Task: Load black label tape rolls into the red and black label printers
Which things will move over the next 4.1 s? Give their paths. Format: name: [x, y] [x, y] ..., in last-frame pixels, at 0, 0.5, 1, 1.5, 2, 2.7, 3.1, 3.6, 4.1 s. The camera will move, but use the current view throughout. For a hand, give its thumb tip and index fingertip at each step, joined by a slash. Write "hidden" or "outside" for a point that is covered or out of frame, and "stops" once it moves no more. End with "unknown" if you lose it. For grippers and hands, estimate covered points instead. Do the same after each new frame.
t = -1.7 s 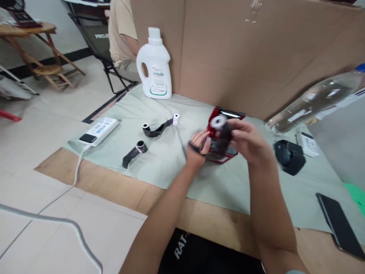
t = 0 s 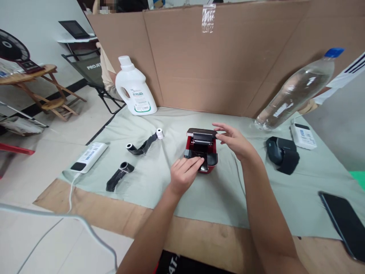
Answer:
black label tape roll with white core: [131, 148] [131, 148] [131, 148] [131, 148] [131, 148] [131, 149] [136, 162] [147, 173] [147, 173]
white-sided roll of black label tape: [160, 134] [160, 134] [160, 134] [160, 134] [160, 134] [160, 134] [160, 134] [160, 134] [146, 141]
left hand: [194, 165]/[205, 160] [201, 170]/[211, 167] [188, 156]/[192, 146] [190, 156]/[191, 143] [160, 138]/[157, 131] [130, 151]/[134, 146] [131, 169]/[136, 157] [143, 149]/[147, 141] [149, 143]/[149, 137]
right hand: [216, 136]/[210, 126] [214, 141]/[209, 128] [212, 151]/[209, 133] [210, 149]/[210, 135] [223, 140]/[213, 136] stops

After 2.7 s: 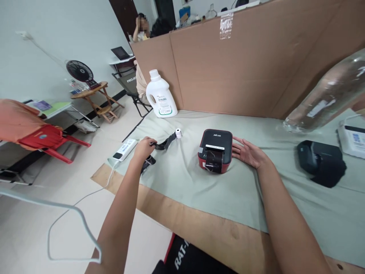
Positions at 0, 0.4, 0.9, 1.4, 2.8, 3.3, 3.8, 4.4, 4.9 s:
red and black label printer: [216, 150] [216, 150] [216, 150] [216, 150] [160, 128] stops
small black label printer: [321, 162] [321, 162] [321, 162] [321, 162] [321, 162] [321, 162] [319, 163] [219, 157] [214, 159]
black label tape roll with white core: [154, 145] [158, 155] [165, 166] stops
white-sided roll of black label tape: [179, 133] [179, 133] [179, 133] [166, 139] [157, 160] stops
left hand: [153, 146]/[157, 143] [153, 160]/[158, 151] [164, 145]/[167, 138] [169, 141]/[169, 136] [151, 123]/[154, 126] [144, 127]/[147, 122] [236, 214]/[250, 202] [204, 160]/[207, 149] [203, 158]/[205, 144]

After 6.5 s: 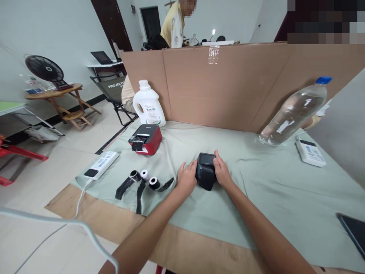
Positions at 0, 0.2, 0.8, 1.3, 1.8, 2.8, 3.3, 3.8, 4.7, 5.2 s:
small black label printer: [206, 170] [206, 171] [207, 171] [208, 168] [208, 168] [207, 163] stops
black label tape roll with white core: [154, 183] [154, 183] [154, 183] [154, 183] [154, 183] [154, 183] [154, 183] [154, 183] [156, 187] [201, 168]
black label tape roll with short tail: hidden hidden hidden [209, 160] [207, 161] [207, 172] [150, 159] [152, 166] stops
left hand: [191, 175]/[199, 161] [192, 175]/[199, 161] [200, 169]/[198, 159] [201, 169]/[200, 160] [199, 167]/[199, 160] [201, 173]/[207, 166] unknown
right hand: [214, 158]/[214, 150] [214, 159]/[215, 150] [216, 163]/[211, 155] [215, 151]/[217, 156] [213, 164]/[210, 162] [207, 177]/[202, 170] [150, 158]/[152, 153] [168, 148]/[170, 143] [222, 181]/[221, 182] [202, 178]/[202, 178]

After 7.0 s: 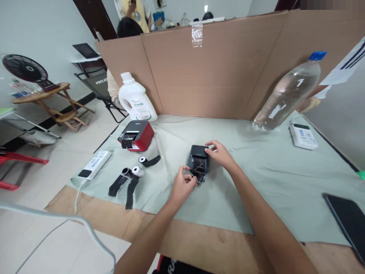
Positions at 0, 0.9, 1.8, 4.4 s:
red and black label printer: [136, 135] [136, 135] [136, 135] [178, 131]
small black label printer: [198, 161] [197, 161] [198, 163] [282, 158]
left hand: [198, 176]/[190, 171] [194, 179]/[189, 174] [192, 152]/[191, 150] [164, 138]/[166, 130]
right hand: [206, 149]/[205, 146] [186, 163]/[198, 144] [204, 157]/[203, 144] unknown

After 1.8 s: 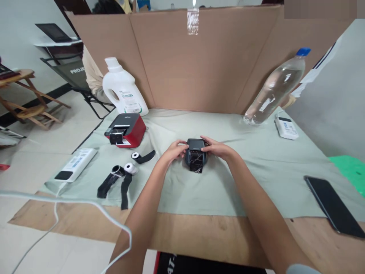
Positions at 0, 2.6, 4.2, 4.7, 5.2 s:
red and black label printer: [126, 130] [175, 122] [200, 147] stops
small black label printer: [196, 155] [275, 144] stops
left hand: [189, 144]/[188, 142] [161, 128]/[162, 120] [185, 148]/[186, 141] stops

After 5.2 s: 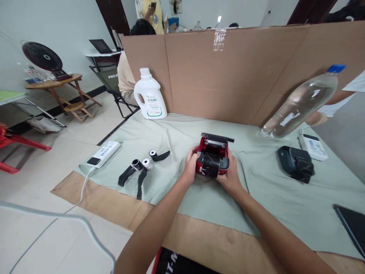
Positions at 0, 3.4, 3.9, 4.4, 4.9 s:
thin black label tape roll: [136, 164] [173, 149] [182, 150] [194, 150] [214, 149]

